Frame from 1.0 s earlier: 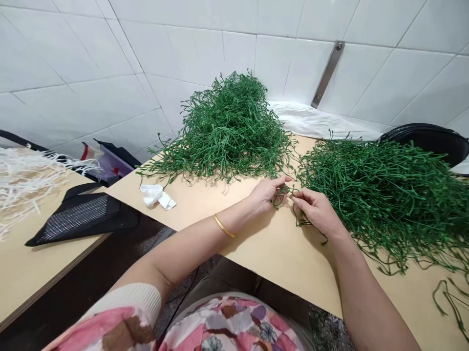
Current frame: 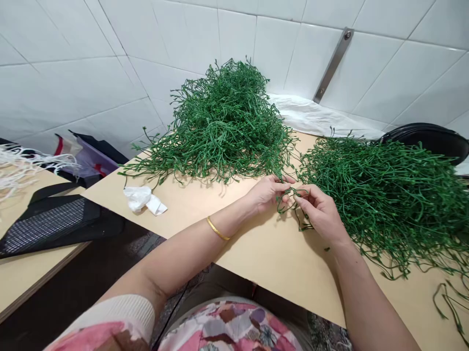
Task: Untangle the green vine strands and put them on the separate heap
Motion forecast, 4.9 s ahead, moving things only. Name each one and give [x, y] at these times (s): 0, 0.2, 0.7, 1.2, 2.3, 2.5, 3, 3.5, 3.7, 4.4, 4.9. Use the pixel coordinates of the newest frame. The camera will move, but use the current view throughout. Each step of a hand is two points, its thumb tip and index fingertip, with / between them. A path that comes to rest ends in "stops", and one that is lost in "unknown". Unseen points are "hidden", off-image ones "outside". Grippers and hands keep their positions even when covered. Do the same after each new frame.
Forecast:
small tangle of green vine strands: [289, 198] [290, 196] [290, 198] [277, 182] [279, 181] [283, 186] [289, 197] [284, 204] [284, 200] [288, 196] [286, 195]
left hand: [293, 186]/[293, 182] [296, 189]/[294, 184] [293, 190]/[289, 185] [279, 175]/[275, 171] [277, 176]/[277, 170] [281, 180]/[282, 174] [291, 194]/[294, 184] [299, 191]/[295, 204] [299, 197]/[288, 201] [292, 182]/[289, 182] [288, 180]/[290, 180]
right hand: [296, 197]/[295, 199] [297, 197]/[299, 199] [298, 196]/[297, 202] [292, 207]/[290, 212] [291, 207]/[291, 211] [303, 200]/[300, 203] [297, 196]/[291, 189] [293, 199]/[293, 202] [290, 203]/[293, 208] [312, 193]/[313, 190] [306, 190]/[310, 192]

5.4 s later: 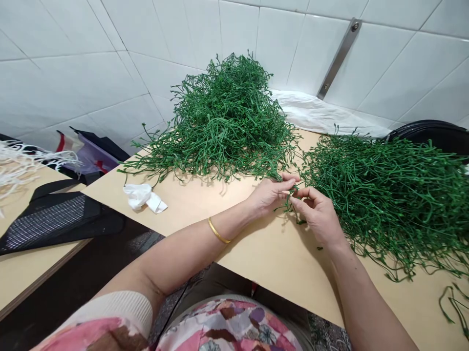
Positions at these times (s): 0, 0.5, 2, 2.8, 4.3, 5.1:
small tangle of green vine strands: [290, 196] [292, 190] [292, 192] [290, 195] [289, 211] [294, 206]
left hand: [299, 182]/[300, 180] [294, 193]/[297, 177] [295, 192]/[296, 177] [295, 197]/[295, 194] [298, 216]/[294, 210] [306, 189]/[290, 208]
right hand: [291, 198]/[294, 199] [300, 194]/[303, 191] [300, 194]/[301, 197] [300, 195]/[297, 193] [303, 211]/[311, 228] [298, 193]/[293, 207]

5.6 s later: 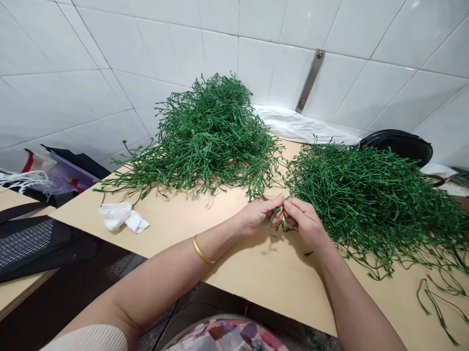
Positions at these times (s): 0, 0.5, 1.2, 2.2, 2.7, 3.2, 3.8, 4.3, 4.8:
small tangle of green vine strands: [277, 215] [268, 194] [269, 199] [275, 205] [280, 200] [277, 201] [279, 198] [276, 199] [275, 205]
single green vine strand: hidden [287, 215] [292, 201] hidden hidden hidden hidden hidden hidden
left hand: [286, 195]/[277, 217] [273, 176]/[268, 197] [272, 176]/[266, 199] [282, 194]/[271, 200] [277, 199]/[273, 197] [277, 199]/[270, 203] [272, 189]/[272, 190] [279, 192]/[275, 196] [278, 190]/[272, 195]
right hand: [284, 204]/[287, 220] [300, 197]/[296, 212] [296, 191]/[294, 186] [276, 204]/[272, 201] [281, 200]/[283, 200] [280, 202]/[274, 196] [281, 199]/[278, 195] [278, 203]/[276, 197] [276, 204]/[282, 205]

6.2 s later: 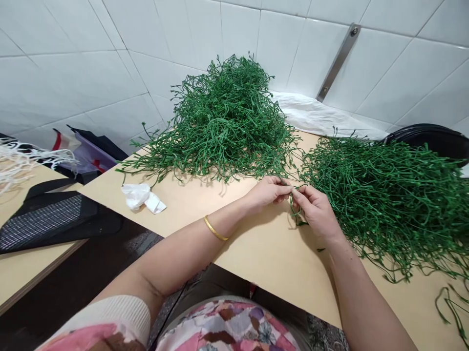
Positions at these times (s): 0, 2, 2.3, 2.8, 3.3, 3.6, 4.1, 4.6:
left hand: [295, 191]/[292, 192] [295, 184]/[300, 186] [292, 183]/[296, 186] [287, 181]/[289, 181] [285, 178]/[287, 178] [283, 178]/[286, 178] [281, 177]/[286, 178] [288, 186]/[287, 180]
right hand: [292, 191]/[296, 202] [295, 191]/[300, 195] [295, 192]/[300, 193] [288, 196]/[294, 193] [287, 198]/[290, 192] [289, 197]/[294, 195] [289, 194]/[286, 199] [289, 193]/[288, 199]

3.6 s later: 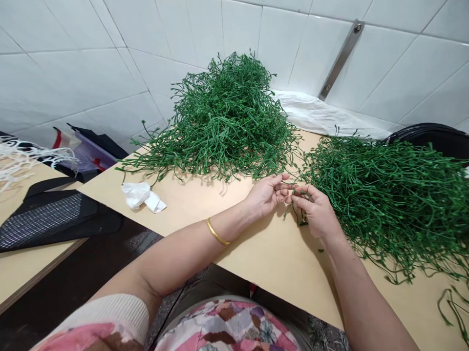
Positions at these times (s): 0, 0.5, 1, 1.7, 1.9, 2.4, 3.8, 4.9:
small tangle of green vine strands: [290, 193] [288, 191] [294, 193] [297, 199] [303, 201] hidden hidden hidden
small tangle of green vine strands: hidden hidden hidden hidden hidden [289, 190] [285, 180] [290, 176]
left hand: [284, 178]/[288, 177] [282, 177]/[287, 177] [290, 186]/[289, 179] [295, 188]/[293, 182] [299, 198]/[294, 195] [303, 211]/[303, 205] [288, 179]/[285, 184] [293, 180]/[289, 159]
right hand: [291, 197]/[296, 195] [290, 194]/[287, 199] [291, 193]/[290, 198] [297, 191]/[301, 204] [305, 187]/[305, 197] [361, 153]/[382, 141] [294, 196]/[282, 187] [293, 184]/[289, 191]

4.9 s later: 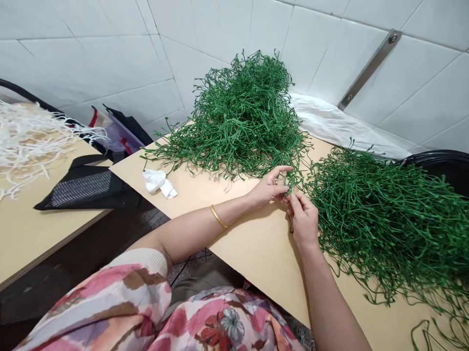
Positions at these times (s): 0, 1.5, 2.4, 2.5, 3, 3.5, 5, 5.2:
small tangle of green vine strands: [291, 185] [296, 192] [298, 197] [297, 197] [289, 197] [295, 196] [296, 197] [289, 199]
left hand: [291, 191]/[293, 169] [294, 191]/[295, 192] [295, 201]/[293, 201] [293, 196]/[290, 197] [290, 197]/[288, 197] [293, 200]/[294, 202] [299, 193]/[291, 204] [297, 197]/[292, 198]
right hand: [291, 195]/[287, 200] [299, 196]/[299, 196] [312, 196]/[309, 190] [310, 198]/[307, 191] [294, 200]/[290, 192] [295, 197]/[295, 199] [293, 200]/[291, 201] [287, 202]/[285, 202]

